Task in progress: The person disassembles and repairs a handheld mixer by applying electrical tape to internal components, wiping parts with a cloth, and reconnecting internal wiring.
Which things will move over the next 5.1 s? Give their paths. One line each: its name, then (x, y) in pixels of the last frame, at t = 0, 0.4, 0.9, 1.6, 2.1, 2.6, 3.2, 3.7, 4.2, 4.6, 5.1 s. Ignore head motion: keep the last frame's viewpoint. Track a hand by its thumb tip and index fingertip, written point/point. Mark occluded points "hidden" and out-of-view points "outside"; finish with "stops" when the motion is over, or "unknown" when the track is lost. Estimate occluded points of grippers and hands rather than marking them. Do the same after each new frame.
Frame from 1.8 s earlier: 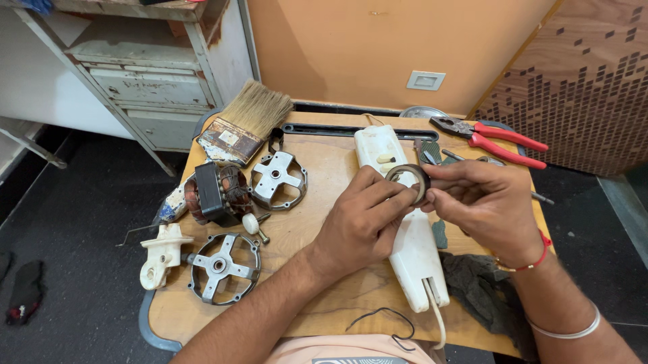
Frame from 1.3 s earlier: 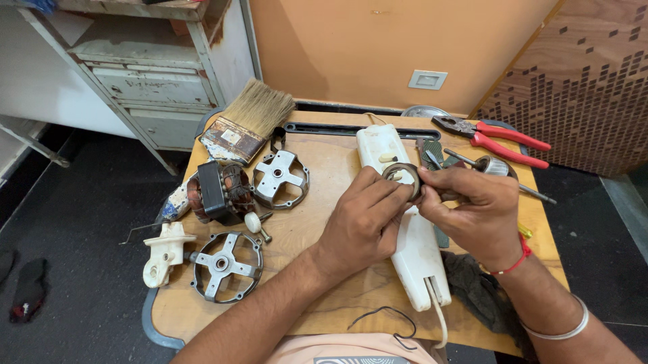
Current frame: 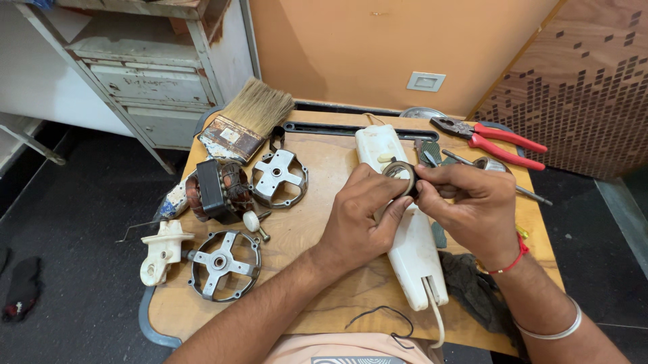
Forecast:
black electrical tape roll: (400, 179) (401, 179) (402, 178) (400, 176) (411, 188) (404, 180) (414, 181) (412, 179) (414, 177) (416, 194) (422, 199)
left hand: (408, 201)/(409, 186) (404, 203)/(410, 186) (409, 200)/(407, 184) (407, 204)/(410, 184) (414, 218)/(423, 194) (410, 204)/(411, 186) (415, 201)/(415, 186) (407, 198)/(409, 183) (412, 208)/(414, 187) (428, 212)/(420, 183) (418, 212)/(415, 195)
right hand: (421, 184)/(421, 169) (422, 181)/(424, 171) (424, 184)/(426, 168) (421, 186)/(431, 182) (439, 190)/(443, 187) (429, 190)/(431, 172) (444, 166)/(454, 165) (453, 173)/(435, 163) (443, 184)/(443, 181) (440, 189)/(446, 189) (446, 206)/(452, 208)

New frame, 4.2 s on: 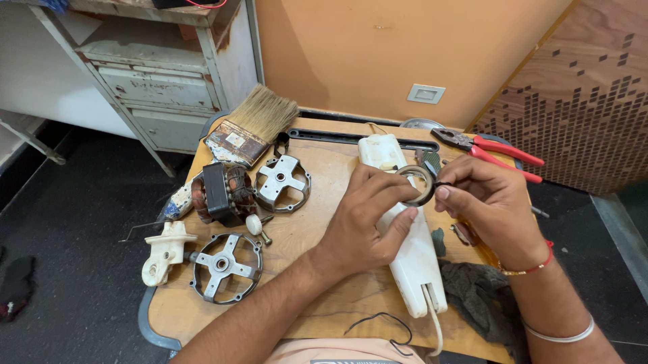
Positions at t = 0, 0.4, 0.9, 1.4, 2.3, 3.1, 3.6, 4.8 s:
black electrical tape roll: (415, 185) (417, 202) (423, 206) (431, 185) (426, 215) (442, 171) (431, 120) (424, 141)
left hand: (413, 215)/(416, 194) (429, 219)/(422, 191) (419, 219)/(416, 203) (416, 208)/(410, 191) (423, 221)/(415, 211) (424, 162)/(421, 162) (388, 102)/(394, 118) (347, 144)/(354, 162)
right hand: (443, 192)/(443, 190) (440, 197)/(446, 197) (446, 214)/(452, 216) (492, 189)/(491, 203) (448, 208)/(450, 210) (455, 183)/(457, 147) (437, 126)/(437, 114) (411, 137)/(420, 145)

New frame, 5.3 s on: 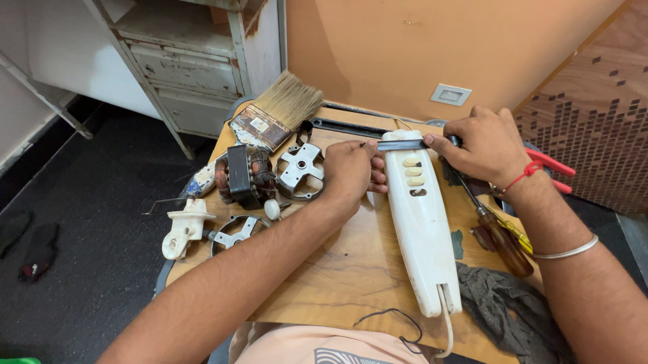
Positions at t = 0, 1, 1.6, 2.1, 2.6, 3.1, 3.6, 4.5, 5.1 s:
black electrical tape roll: (452, 142) (446, 146) (444, 146) (444, 147) (447, 143) (466, 132) (463, 126) (453, 135) hidden
left hand: (374, 140)/(380, 160) (378, 154)/(370, 157) (390, 140)/(386, 159) (412, 140)/(390, 150) (399, 132)/(399, 154) (393, 126)/(406, 152) (391, 116)/(410, 134) (393, 127)/(411, 145) (395, 122)/(406, 146)
right hand: (429, 142)/(448, 143) (421, 149)/(440, 145) (419, 149)/(438, 147) (421, 149)/(435, 147) (420, 143)/(434, 139) (463, 123)/(451, 133) (456, 120)/(458, 129) (442, 130)/(429, 102) (446, 116)/(434, 97)

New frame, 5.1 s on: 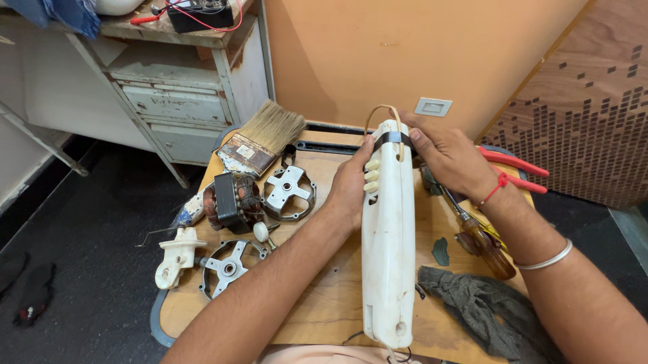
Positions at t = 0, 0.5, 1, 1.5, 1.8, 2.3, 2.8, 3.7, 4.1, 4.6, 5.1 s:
black electrical tape roll: hidden hidden (434, 144) (433, 136) (459, 134) (451, 139) (443, 144) (430, 147) (423, 149) (451, 133) (443, 142)
white plastic appliance housing with buttons and cord: (388, 233) (391, 234) (392, 234) (392, 230) (392, 233) (392, 234) (398, 229) (413, 235) (408, 235) (415, 243) (420, 245)
left hand: (368, 138)/(380, 160) (368, 134)/(413, 162) (380, 126)/(407, 153) (386, 135)/(397, 148) (377, 140)/(393, 150) (367, 136)/(406, 147) (368, 126)/(399, 141) (410, 146)/(410, 148) (400, 154)/(398, 139) (388, 157)/(398, 136) (380, 164)/(403, 134)
right hand: (412, 130)/(401, 113) (415, 135)/(402, 131) (398, 144)/(409, 129) (435, 130)/(433, 125) (432, 140)/(438, 132) (420, 142)/(431, 138) (418, 139)/(416, 140) (411, 139)/(409, 123) (432, 148)/(431, 118) (418, 135)/(434, 121) (411, 143)/(430, 135)

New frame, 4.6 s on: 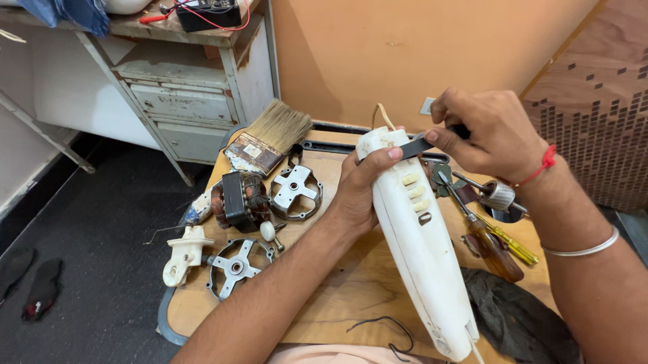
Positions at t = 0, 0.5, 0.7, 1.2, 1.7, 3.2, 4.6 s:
black electrical tape roll: (458, 131) (449, 140) (446, 141) (447, 143) (448, 144) (442, 151) (434, 149)
white plastic appliance housing with buttons and cord: (420, 240) (426, 241) (424, 238) (424, 226) (424, 228) (420, 232) (420, 227)
left hand: (395, 154)/(405, 134) (387, 161)/(410, 132) (384, 162)/(410, 130) (402, 152)/(394, 136) (399, 156)/(395, 132) (402, 156)/(379, 119) (383, 154)/(375, 120)
right hand: (425, 133)/(441, 119) (418, 141)/(436, 133) (420, 139)/(431, 133) (417, 142)/(417, 140) (420, 141)/(419, 139) (419, 144)/(418, 145) (442, 154)/(430, 127)

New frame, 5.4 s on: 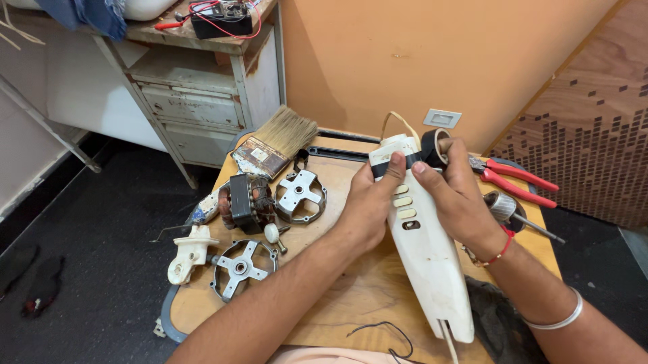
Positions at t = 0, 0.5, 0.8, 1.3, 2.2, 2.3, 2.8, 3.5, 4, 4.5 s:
black electrical tape roll: (436, 148) (453, 152) (448, 145) (450, 149) (446, 155) (444, 153) (433, 150) (448, 157) (449, 155) hidden
white plastic appliance housing with buttons and cord: (420, 237) (417, 231) (413, 236) (414, 241) (402, 241) (402, 241) (404, 232) (405, 237) (404, 232) (401, 244)
left hand: (399, 156)/(407, 155) (368, 149)/(389, 150) (363, 150)/(386, 149) (359, 144)/(407, 152) (355, 127)/(403, 152) (383, 133)/(409, 158) (389, 148)/(397, 154) (372, 150)/(396, 157) (374, 146)/(398, 149) (366, 139)/(411, 146)
right hand: (420, 166)/(427, 155) (455, 152)/(455, 155) (450, 138)/(449, 145) (424, 153)/(440, 152) (415, 162)/(428, 163) (414, 163)/(425, 164) (437, 146)/(434, 161) (429, 160)/(430, 156) (430, 159)/(434, 154) (419, 164)/(424, 175)

